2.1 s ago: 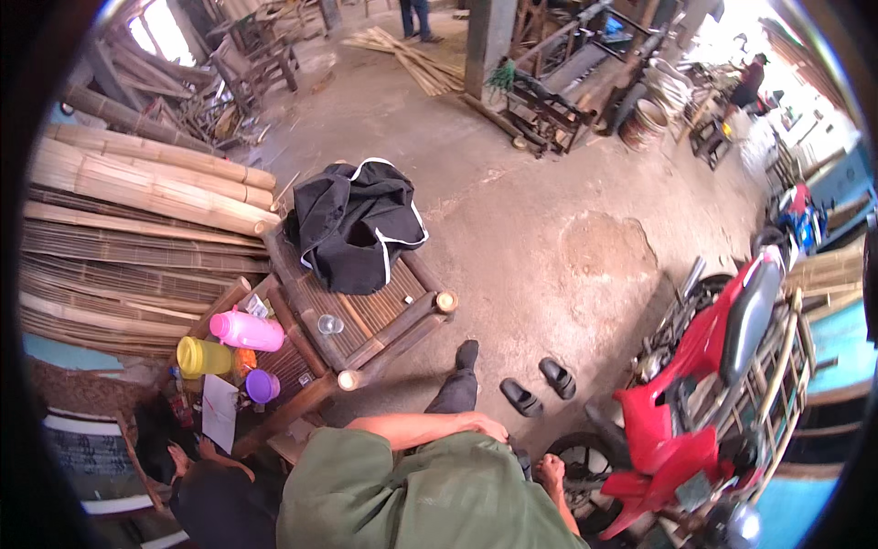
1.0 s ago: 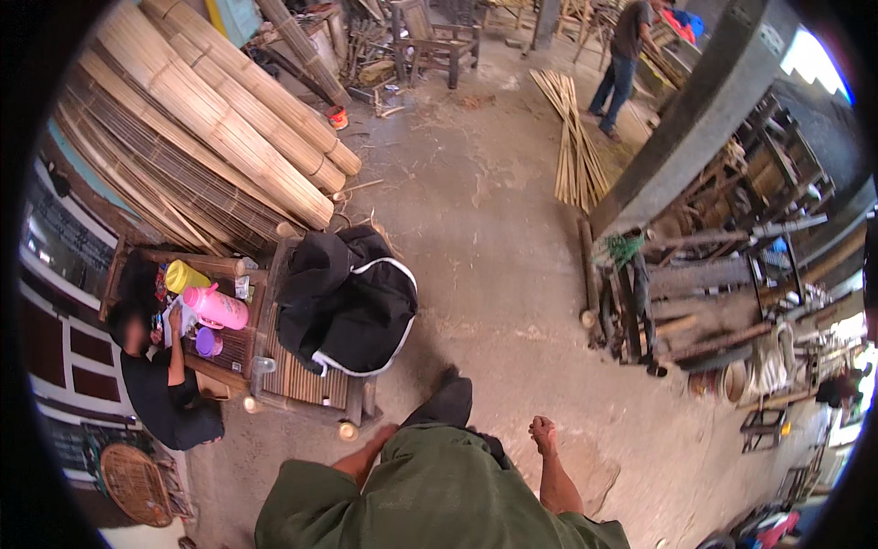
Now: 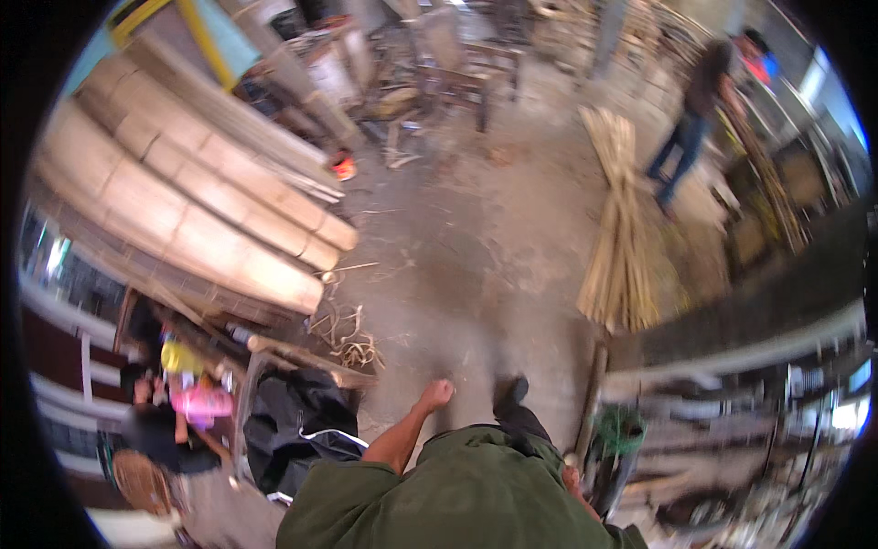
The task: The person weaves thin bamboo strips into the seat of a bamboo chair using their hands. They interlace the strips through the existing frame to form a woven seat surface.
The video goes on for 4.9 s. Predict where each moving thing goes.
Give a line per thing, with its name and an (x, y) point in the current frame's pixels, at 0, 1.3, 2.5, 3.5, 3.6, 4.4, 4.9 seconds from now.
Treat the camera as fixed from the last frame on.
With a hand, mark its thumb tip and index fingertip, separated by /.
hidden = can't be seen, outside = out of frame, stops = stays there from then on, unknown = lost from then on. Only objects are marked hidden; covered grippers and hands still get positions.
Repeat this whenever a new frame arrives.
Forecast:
left hand: (452, 386)/(449, 389) (523, 179)/(523, 187) (548, 132)/(548, 138) (479, 84)/(472, 85) (478, 86)/(471, 88) (477, 79)/(472, 82) (519, 160)/(517, 165)
right hand: (560, 464)/(556, 469) (625, 208)/(625, 217) (578, 94)/(582, 98) (506, 80)/(501, 80) stops

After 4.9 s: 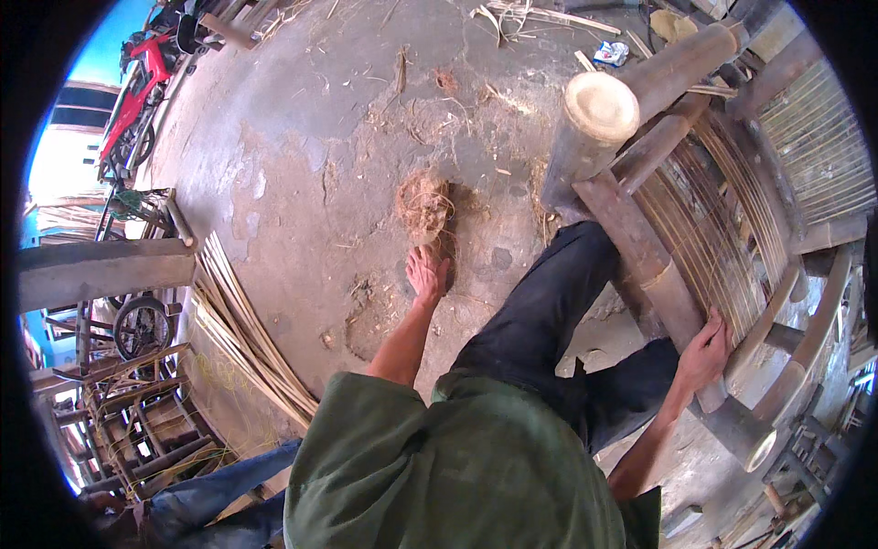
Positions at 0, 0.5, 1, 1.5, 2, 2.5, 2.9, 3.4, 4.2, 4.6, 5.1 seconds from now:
thin bamboo strip: hidden hidden (600, 293) (622, 321) (601, 346) (613, 332) (588, 354) (571, 319) (613, 354) (618, 313) (611, 338)
clump of brown bamboo shavings: (424, 203) (431, 210) (417, 208) (417, 208) hidden hidden hidden hidden (530, 271) (527, 225) (446, 198)
left hand: (448, 261)/(428, 247) (505, 277)/(505, 273) (593, 284)/(594, 273) (506, 262)/(509, 272) (581, 343)/(569, 330) (489, 255)/(493, 259) (485, 257)/(486, 259) (558, 314)/(556, 306) (506, 254)/(509, 257) (499, 194)/(500, 200) (458, 157)/(456, 158)
right hand: (718, 317)/(718, 307) (713, 312)/(713, 297) (615, 299)/(594, 295) unknown

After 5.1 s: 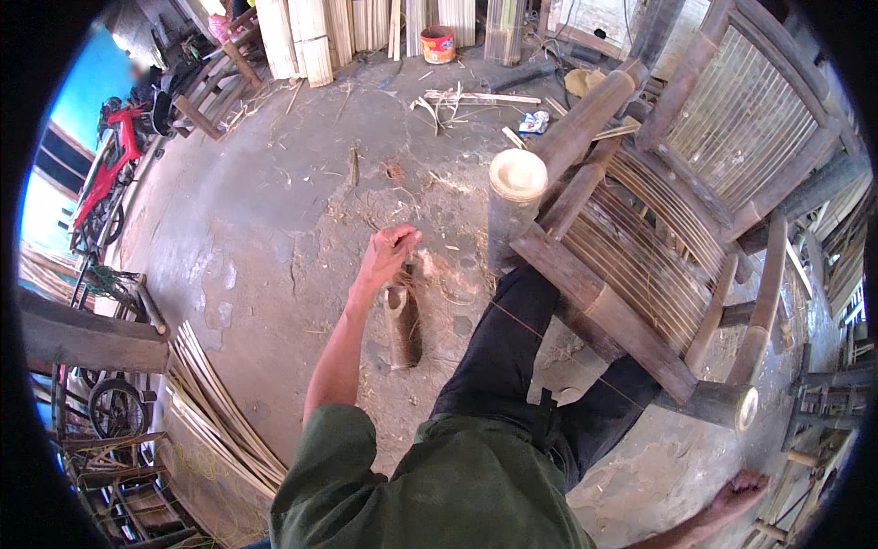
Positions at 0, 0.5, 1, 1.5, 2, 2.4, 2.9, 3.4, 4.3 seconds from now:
thin bamboo strip: (569, 360) (520, 354) (533, 342) (482, 337) (492, 348) (509, 354) (508, 327) (543, 319) (555, 324)
clump of brown bamboo shavings: (409, 272) (371, 238) (379, 271) stops
left hand: (415, 235)/(414, 237) (371, 227)/(360, 212) (496, 291)/(505, 300) (284, 207)/(291, 203) (280, 198)/(286, 196) (426, 237)/(438, 240) (366, 253)/(368, 252) (536, 326)/(537, 323) (545, 333)/(542, 326)
right hand: (767, 477)/(752, 489) (738, 498)/(737, 500) (563, 372)/(562, 385) (630, 430)/(624, 427) (651, 434)/(641, 443) (589, 382)/(594, 380) (585, 362)/(581, 373) (541, 341)/(541, 346) (554, 346)/(558, 347)

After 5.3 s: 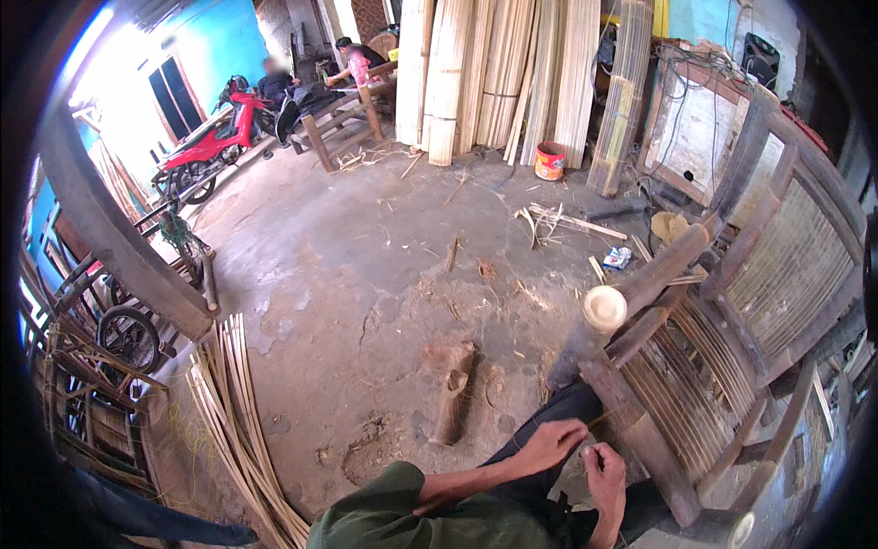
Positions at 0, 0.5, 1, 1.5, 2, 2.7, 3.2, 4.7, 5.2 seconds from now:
thin bamboo strip: (593, 430) (581, 444) (603, 441) (574, 443) (575, 440) (614, 424) (603, 445) (638, 398) (691, 382)
left hand: (584, 430)/(583, 428) (549, 387)/(548, 392) (590, 419)/(587, 416) (562, 408)/(562, 408) (544, 381)/(543, 383) (589, 435)/(595, 437) (577, 447)/(582, 447) (622, 402)/(622, 406) (693, 377)/(694, 373)
right hand: (588, 451)/(589, 454) (640, 487)/(631, 495) (611, 464)/(612, 467) (609, 476)/(608, 485) (621, 486)/(616, 492) (617, 453)/(622, 439) (621, 446)/(620, 442) (688, 382)/(699, 388) (700, 404)/(702, 406)

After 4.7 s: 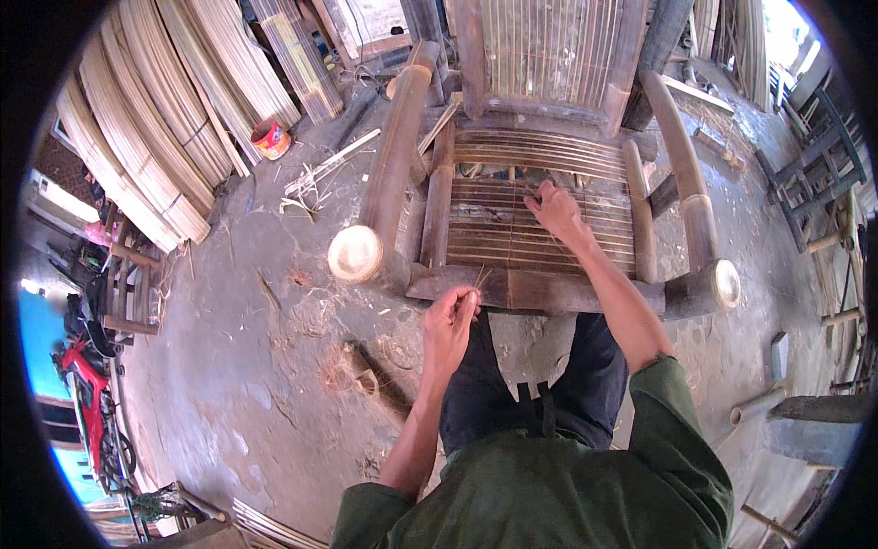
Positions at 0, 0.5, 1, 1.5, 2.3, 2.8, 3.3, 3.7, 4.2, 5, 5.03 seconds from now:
thin bamboo strip: (483, 276) (526, 204) (511, 204) (501, 201) (495, 209) (491, 206) (496, 209) (498, 212) (496, 208) (495, 217) (496, 217)
left hand: (472, 295)/(477, 295) (524, 199)/(522, 194) (508, 206)/(510, 209) (492, 216)/(493, 209) (499, 227)/(503, 212) (483, 202)/(484, 206) (493, 219)/(494, 214) (491, 219)/(484, 221) (485, 222)/(481, 229) (486, 227)/(480, 225) (489, 226)/(482, 222)
right hand: (530, 198)/(547, 192) (556, 215)/(560, 214) (542, 158)/(535, 173) (524, 185)/(521, 183) (500, 201)/(494, 200) (505, 209)/(507, 203) (507, 215)/(504, 209) (511, 208)/(509, 198) (499, 222)/(501, 222) (506, 214)/(505, 203) (506, 214)/(505, 202)

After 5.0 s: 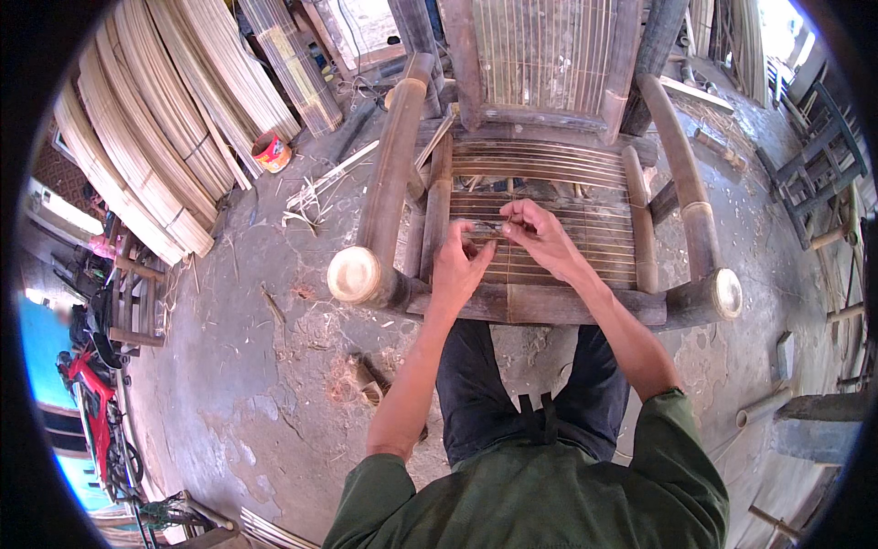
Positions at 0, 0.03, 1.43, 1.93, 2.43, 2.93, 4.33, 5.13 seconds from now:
thin bamboo strip: (497, 231) (497, 230) (503, 218) (500, 215) (496, 231) (502, 233) (499, 235) (510, 277)
left hand: (488, 241)/(482, 239) (490, 239)/(483, 235) (500, 230)/(503, 228) (488, 222)/(494, 222) (495, 243)/(496, 234) (499, 244)/(494, 239) (495, 254)/(496, 268) (237, 220)/(280, 185)
right hand: (507, 227)/(507, 217) (507, 228)/(506, 216) (512, 224)/(510, 222) (513, 228)/(514, 222) (506, 247)/(504, 237) (515, 232)/(516, 223) (514, 232)/(508, 225) (746, 365)/(746, 361)

